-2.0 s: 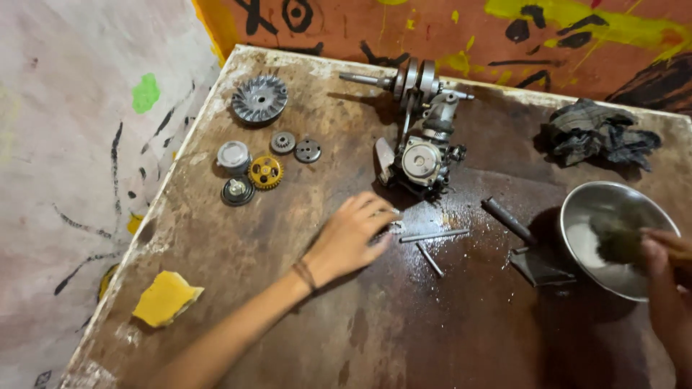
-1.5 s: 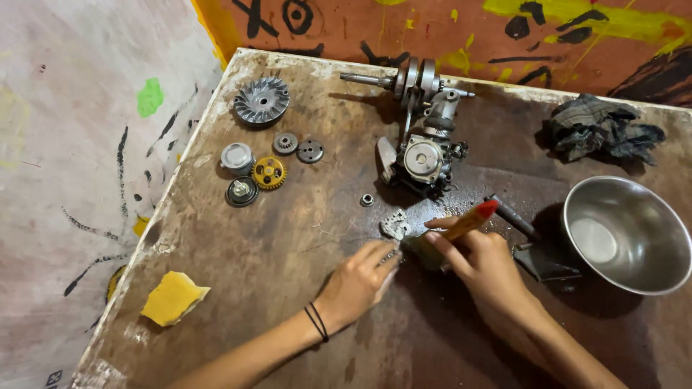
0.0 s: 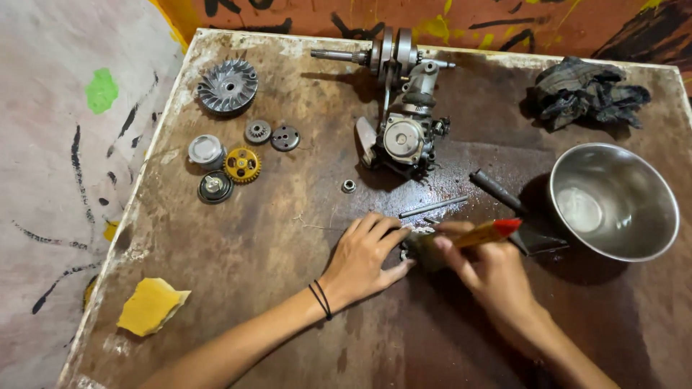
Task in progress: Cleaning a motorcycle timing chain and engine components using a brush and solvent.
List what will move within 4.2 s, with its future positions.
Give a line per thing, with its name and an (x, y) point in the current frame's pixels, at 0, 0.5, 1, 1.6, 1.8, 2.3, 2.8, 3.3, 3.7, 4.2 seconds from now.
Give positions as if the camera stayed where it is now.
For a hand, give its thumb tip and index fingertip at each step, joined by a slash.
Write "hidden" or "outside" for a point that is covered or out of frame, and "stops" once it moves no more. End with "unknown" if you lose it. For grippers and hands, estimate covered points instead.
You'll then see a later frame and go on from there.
paintbrush with red-tipped yellow handle: (467, 239) (506, 217) (483, 226) (501, 225) (490, 230) (507, 237) (573, 239) (540, 244) (455, 253) (457, 222)
metal timing chain: (412, 240) (427, 239) (420, 238) (419, 259) (416, 275) (415, 275) (425, 277) (429, 284) (430, 300) (430, 285)
left hand: (409, 264)/(405, 229) (402, 273)/(417, 245) (416, 280)/(422, 245) (397, 340)/(400, 320) (378, 360)/(396, 346) (384, 312)/(404, 294) (397, 298)/(402, 281) (412, 335)/(420, 304) (406, 327)/(420, 305) (406, 317)/(405, 315)
right hand: (447, 241)/(448, 227) (478, 219)/(480, 205) (465, 224)/(462, 213) (472, 227)/(473, 211) (463, 234)/(461, 215) (472, 242)/(465, 225) (532, 240)/(523, 224) (496, 250)/(486, 233) (441, 267)/(434, 252) (433, 232)/(435, 219)

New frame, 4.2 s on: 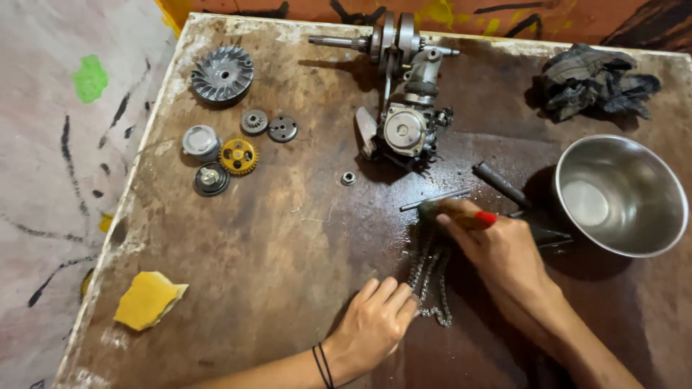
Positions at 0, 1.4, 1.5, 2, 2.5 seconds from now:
paintbrush with red-tipped yellow handle: (460, 217) (442, 202) (440, 242) (494, 215) (462, 237)
metal timing chain: (430, 281) (422, 269) (425, 283) (427, 264) (425, 260)
left hand: (406, 314)/(405, 311) (415, 313)/(413, 302) stops
right hand: (435, 227)/(437, 214) (427, 217)/(425, 203) (426, 237)/(421, 222) (464, 235)/(461, 223) (456, 245)/(446, 233)

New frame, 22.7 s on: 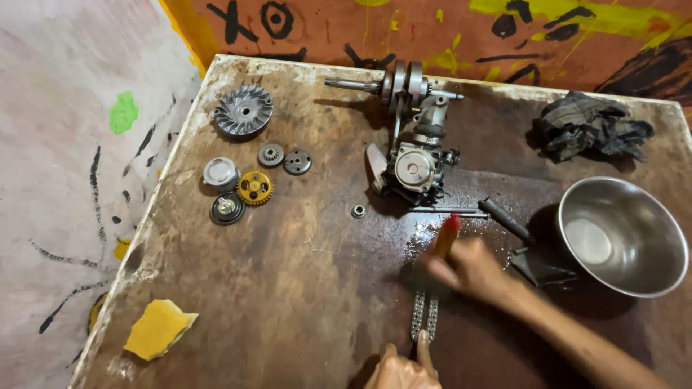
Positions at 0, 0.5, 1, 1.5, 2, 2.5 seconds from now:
paintbrush with red-tipped yellow handle: (439, 251) (437, 234) (529, 253) (611, 284) (606, 301) (454, 323)
metal timing chain: hidden hidden (428, 291) (426, 302) (426, 304) (423, 310)
right hand: (424, 269)/(427, 262) (421, 243)/(429, 241) (500, 252)/(498, 249) (561, 279)/(558, 269) (564, 296)/(559, 288) (441, 321)/(434, 296)

